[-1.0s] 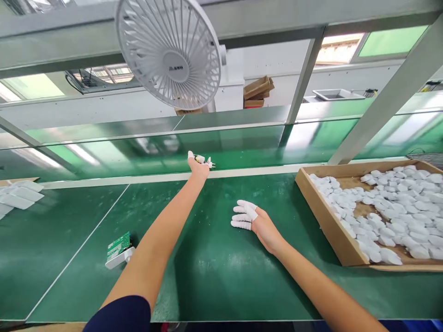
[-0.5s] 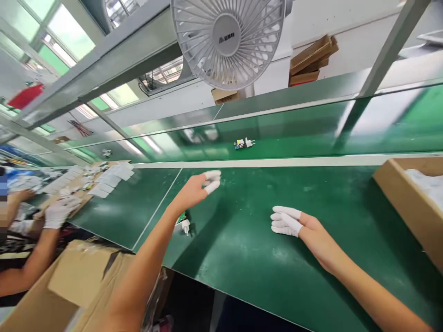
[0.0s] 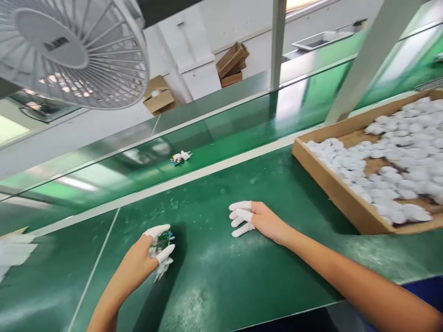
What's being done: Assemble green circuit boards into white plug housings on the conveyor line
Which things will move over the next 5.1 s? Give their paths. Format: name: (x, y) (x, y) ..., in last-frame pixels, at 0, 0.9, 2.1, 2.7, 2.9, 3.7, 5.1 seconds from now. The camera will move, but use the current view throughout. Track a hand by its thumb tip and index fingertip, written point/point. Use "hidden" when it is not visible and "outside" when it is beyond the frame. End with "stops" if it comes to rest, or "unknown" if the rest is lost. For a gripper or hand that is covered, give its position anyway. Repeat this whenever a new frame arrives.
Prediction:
green circuit board with white plug: (163, 249) (244, 189) (245, 193) (249, 214) stops
small white pad: hidden hidden outside (223, 229) (227, 235) (228, 251) (230, 246)
left hand: (172, 240)/(171, 225) (241, 205)/(240, 194) (241, 207)/(244, 201) (223, 239)/(232, 221) (235, 243)/(238, 238) (220, 242)/(238, 267) (227, 258)/(233, 257)
right hand: (234, 212)/(230, 209) (361, 149)/(351, 140) (420, 155)/(424, 146) (230, 230)/(220, 228) (233, 234)/(226, 234) (234, 261)/(250, 265) (230, 263)/(247, 240)

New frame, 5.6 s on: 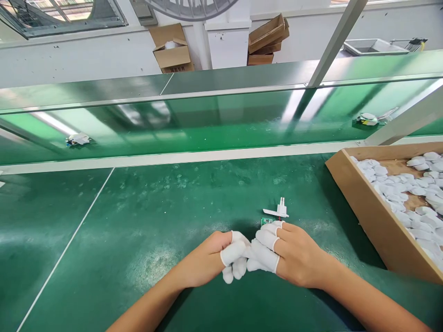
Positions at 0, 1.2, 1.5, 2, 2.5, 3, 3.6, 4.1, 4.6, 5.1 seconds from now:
green circuit board with white plug: (274, 217) (274, 217) (280, 231) (263, 217) (249, 235) (254, 245) (256, 244) (239, 238) (248, 241) (252, 245)
small white pad: (248, 252) (262, 204) (295, 198) (307, 208) (261, 233) hidden hidden hidden hidden hidden
left hand: (245, 242)/(249, 262) (253, 235)/(250, 220) (279, 242)/(266, 224) (257, 225)/(256, 200) (249, 239)/(256, 224) (245, 252)/(257, 238) (241, 256)/(251, 245) (234, 216)/(242, 212) (247, 258)/(250, 215) (254, 265)/(256, 225)
right hand: (266, 247)/(276, 263) (270, 217)/(269, 207) (305, 191)/(296, 175) (313, 193)/(299, 180) (268, 239)/(256, 233) (268, 245)/(253, 240) (265, 256)/(253, 246) (266, 246)/(246, 250) (267, 248)/(261, 245) (275, 243)/(259, 230)

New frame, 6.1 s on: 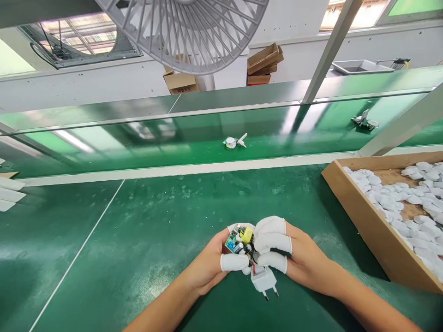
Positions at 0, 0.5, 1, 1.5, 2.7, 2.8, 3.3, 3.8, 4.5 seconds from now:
left hand: (252, 266)/(255, 229) (249, 264)/(253, 228) (259, 263)/(255, 227) (258, 266)/(251, 225) (259, 269)/(249, 224) (260, 270)/(250, 224) (263, 274)/(252, 227) (261, 270)/(252, 226) (262, 275)/(253, 223)
right hand: (262, 258)/(256, 259) (260, 258)/(250, 247) (262, 253)/(253, 247) (263, 251)/(254, 249) (265, 250)/(252, 251) (264, 247)/(251, 244) (265, 249)/(250, 245) (266, 247)/(247, 241) (268, 252)/(251, 254)

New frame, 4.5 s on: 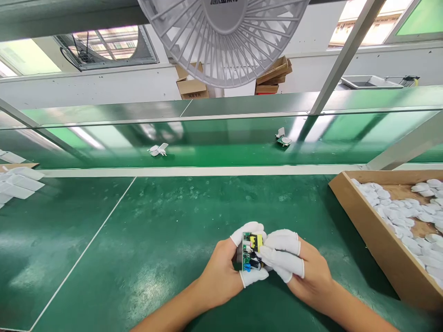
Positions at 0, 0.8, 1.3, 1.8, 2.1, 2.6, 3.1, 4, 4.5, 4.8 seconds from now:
green circuit board with white plug: (253, 253) (249, 241) (255, 261) (252, 258) (253, 259) (252, 258) (260, 262) (257, 259) (263, 269) (260, 266)
left hand: (269, 278)/(261, 227) (256, 253)/(254, 218) (265, 272)/(275, 262) (265, 265)/(268, 254) (269, 268)/(275, 259) (263, 251)/(268, 247) (264, 257)/(271, 248) (261, 248)/(266, 245) (259, 255)/(270, 252) (273, 276)/(276, 257)
right hand: (276, 256)/(261, 256) (270, 256)/(259, 235) (257, 295)/(252, 240) (260, 292)/(248, 236) (261, 278)/(245, 238) (259, 268)/(243, 234) (256, 272)/(246, 241) (257, 273)/(245, 235) (255, 295)/(244, 245) (255, 290)/(242, 242)

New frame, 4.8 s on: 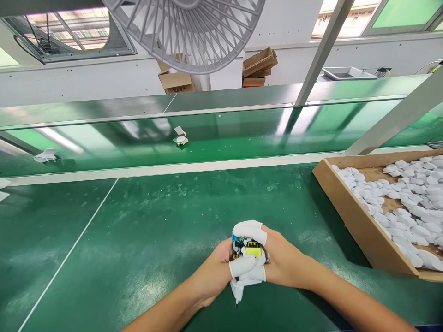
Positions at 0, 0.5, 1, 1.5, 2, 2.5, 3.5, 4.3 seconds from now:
green circuit board with white plug: (248, 254) (249, 265) (255, 270) (241, 246) (248, 253) (243, 255) (229, 240) (220, 245)
small white pad: (257, 262) (257, 278) (261, 287) (246, 252) (253, 257) (258, 263) hidden hidden
left hand: (259, 261)/(263, 244) (260, 273)/(268, 259) (259, 269)/(269, 260) (242, 232)/(253, 233) (245, 239)/(257, 244) (259, 277)/(261, 249) (248, 248)/(240, 233) (241, 257)/(235, 235)
right hand: (243, 277)/(229, 233) (257, 290)/(232, 244) (259, 310)/(229, 249) (243, 275)/(235, 219) (244, 275)/(233, 229) (245, 281)/(239, 222) (257, 246)/(242, 236) (247, 253)/(241, 223)

